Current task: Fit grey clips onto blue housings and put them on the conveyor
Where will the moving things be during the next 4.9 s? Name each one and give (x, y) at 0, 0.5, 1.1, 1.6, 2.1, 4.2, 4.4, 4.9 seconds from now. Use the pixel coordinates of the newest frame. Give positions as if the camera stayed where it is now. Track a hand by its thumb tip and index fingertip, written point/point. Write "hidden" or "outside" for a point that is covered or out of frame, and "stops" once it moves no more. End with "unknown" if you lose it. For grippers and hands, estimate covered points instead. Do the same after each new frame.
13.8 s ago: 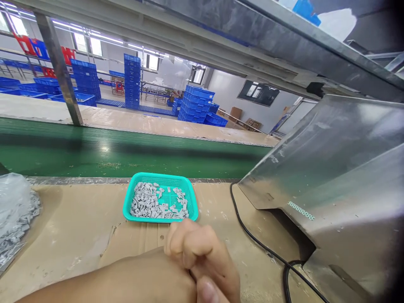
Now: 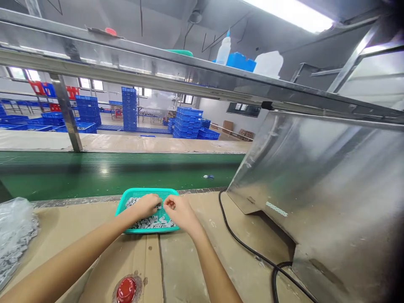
teal plastic basket of grey clips: (149, 210) (149, 210) (149, 210) (132, 209) (139, 207) stops
small grey clip: hidden (140, 228) (146, 243) (159, 249) (125, 275) (136, 266) (142, 235) (123, 223)
blue housing with white tip: (209, 177) (209, 177) (209, 177) (209, 177) (209, 177) (110, 222) (110, 225) (105, 227)
left hand: (163, 206)/(161, 204) (133, 225)/(138, 233) (125, 224)/(128, 206) (106, 199)/(102, 197) (107, 201)/(106, 206) (124, 225)/(133, 214) (125, 228)/(132, 215) (120, 233)/(113, 213)
right hand: (168, 204)/(165, 207) (143, 227)/(140, 229) (149, 246)/(145, 248) (162, 251)/(162, 250) (135, 275)/(123, 280) (148, 266)/(135, 267) (151, 236)/(140, 235) (134, 224)/(122, 223)

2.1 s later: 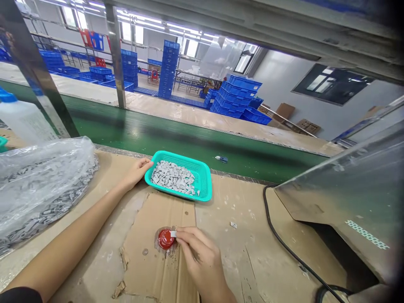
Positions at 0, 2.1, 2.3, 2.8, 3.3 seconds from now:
small grey clip: (173, 233) (191, 234) (222, 216) (193, 193) (190, 195)
blue housing with white tip: (222, 159) (180, 188) (185, 193) (181, 199) (178, 200)
left hand: (154, 162)/(152, 166) (189, 194)/(197, 185) (191, 198)/(198, 187) (186, 200)/(183, 179) (189, 202)/(185, 177)
right hand: (182, 237)/(171, 237) (201, 238)/(192, 235) (228, 219)/(226, 217) (203, 198)/(196, 193) (195, 206)/(191, 199)

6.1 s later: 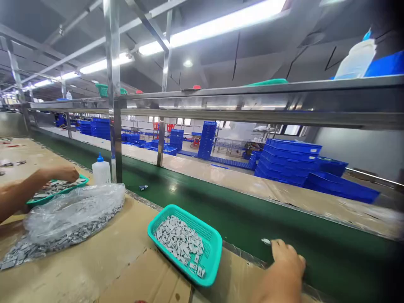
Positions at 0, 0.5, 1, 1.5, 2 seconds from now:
blue housing with white tip: (268, 242) (157, 233) (90, 227) (98, 226) (102, 229)
small grey clip: (270, 300) (267, 295) outside (132, 301) (131, 298)

